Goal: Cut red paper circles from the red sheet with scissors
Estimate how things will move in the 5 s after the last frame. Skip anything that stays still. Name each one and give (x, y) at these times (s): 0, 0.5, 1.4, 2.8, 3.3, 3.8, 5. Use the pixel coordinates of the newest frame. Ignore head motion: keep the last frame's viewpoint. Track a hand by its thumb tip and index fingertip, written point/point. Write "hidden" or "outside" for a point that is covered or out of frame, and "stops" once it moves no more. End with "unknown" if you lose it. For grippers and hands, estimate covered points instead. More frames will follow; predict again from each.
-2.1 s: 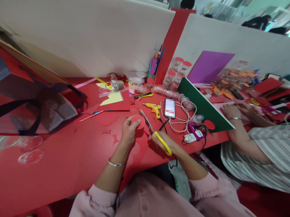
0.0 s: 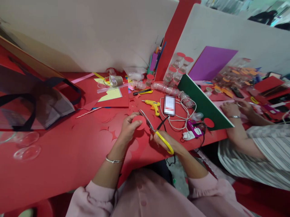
yellow-handled scissors: (155, 131) (155, 131) (155, 130) (157, 141) (156, 139) (150, 115) (162, 116)
red paper sheet with cutouts: (133, 153) (133, 153) (133, 153) (133, 153) (133, 153) (128, 160) (132, 153)
left hand: (142, 121)/(141, 118) (143, 122)/(142, 120) (144, 122)/(143, 119) (124, 112)/(121, 107) (131, 141)/(128, 136) (131, 144)/(126, 138) (128, 123)/(122, 117)
right hand: (154, 134)/(153, 142) (153, 135)/(153, 142) (152, 134)/(153, 139) (154, 146)/(158, 144) (151, 145)/(155, 146) (145, 121)/(150, 121) (149, 128)/(154, 125)

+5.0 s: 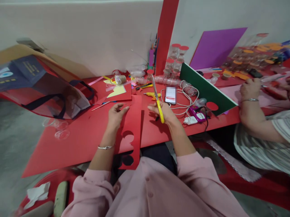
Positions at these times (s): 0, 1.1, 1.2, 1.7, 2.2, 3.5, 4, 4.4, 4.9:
yellow-handled scissors: (157, 99) (155, 119) (155, 118) (153, 116) (156, 112) (154, 114) (158, 93) (157, 107) (155, 123)
red paper sheet with cutouts: (132, 130) (132, 128) (133, 129) (134, 129) (132, 123) (141, 140) (134, 136) (135, 114) (133, 108)
left hand: (129, 108)/(125, 105) (133, 108)/(130, 97) (134, 110)/(131, 97) (135, 113)/(132, 95) (128, 107)/(122, 98) (137, 130)/(139, 128) (142, 129)/(136, 133) (128, 103)/(128, 103) (121, 103)/(122, 105)
right hand: (146, 110)/(152, 109) (152, 124)/(161, 128) (151, 123)/(161, 126) (149, 120)/(162, 125) (149, 118)/(156, 123) (154, 130)/(156, 124) (155, 97)/(160, 96) unknown

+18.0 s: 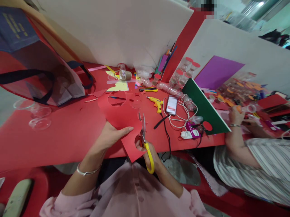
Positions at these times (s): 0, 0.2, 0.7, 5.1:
yellow-handled scissors: (145, 141) (145, 141) (145, 143) (139, 134)
right hand: (137, 148)/(139, 150) (137, 149)/(139, 152) (137, 150)/(136, 151) (136, 138)/(130, 146)

